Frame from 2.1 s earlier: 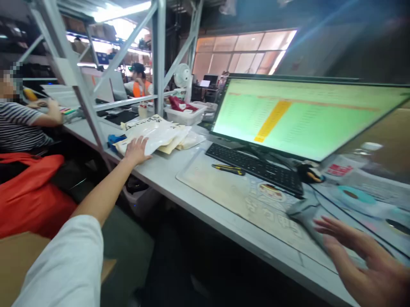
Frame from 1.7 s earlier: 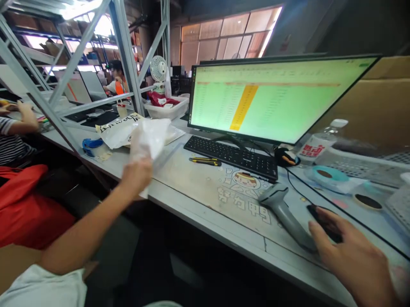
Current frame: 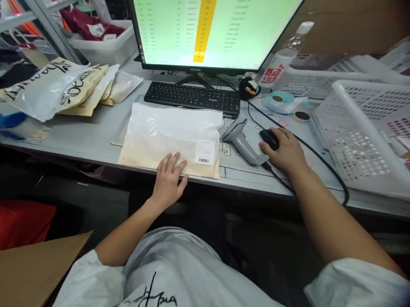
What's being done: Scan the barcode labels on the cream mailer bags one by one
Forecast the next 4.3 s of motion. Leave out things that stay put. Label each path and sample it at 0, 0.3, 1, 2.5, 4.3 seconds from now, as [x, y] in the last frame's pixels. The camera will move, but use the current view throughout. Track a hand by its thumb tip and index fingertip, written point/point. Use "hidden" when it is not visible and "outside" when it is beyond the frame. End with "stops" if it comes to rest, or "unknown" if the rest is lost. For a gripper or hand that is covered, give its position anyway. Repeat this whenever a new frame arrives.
left hand: [186, 174]/[187, 162] [192, 183]/[195, 171] outside/[226, 268] [201, 164]/[204, 153] unknown
right hand: [259, 141]/[271, 128] [263, 139]/[273, 127] [269, 139]/[271, 128] [268, 141]/[272, 126] [269, 137]/[270, 129]

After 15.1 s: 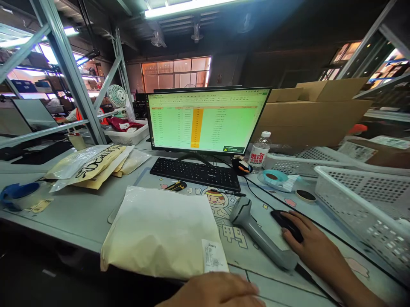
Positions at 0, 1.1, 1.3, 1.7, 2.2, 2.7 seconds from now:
gray handheld barcode scanner: [259, 235] [259, 235] [259, 235] [259, 235] [281, 239] [271, 263]
left hand: outside/[254, 296] [235, 295]/[240, 283] [235, 298]/[240, 288] outside/[241, 306] outside [147, 270]/[154, 263]
right hand: [282, 225]/[280, 213] [284, 225]/[281, 210] [284, 224]/[282, 213] [267, 224]/[270, 215] [265, 251]/[288, 268] [277, 278]/[276, 259]

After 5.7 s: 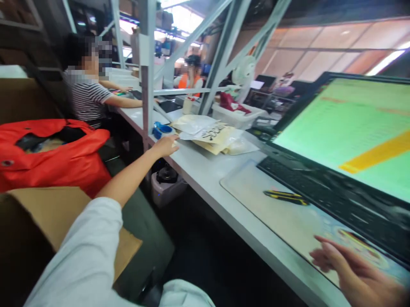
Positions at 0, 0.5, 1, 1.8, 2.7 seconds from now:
cream mailer bag: [204, 131] [245, 121] [265, 145] [328, 221] [318, 235]
left hand: [176, 147]/[178, 138] [251, 108]/[240, 113] unknown
right hand: [326, 243]/[315, 239] outside outside [402, 240]/[348, 224] outside/[336, 289]

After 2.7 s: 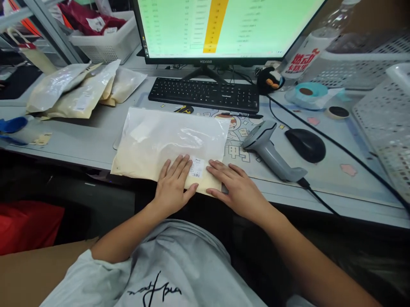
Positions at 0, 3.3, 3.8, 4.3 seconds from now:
right hand: [208, 187]/[205, 169] [298, 142]/[299, 132] [304, 141]/[305, 130] [303, 142]/[306, 130]

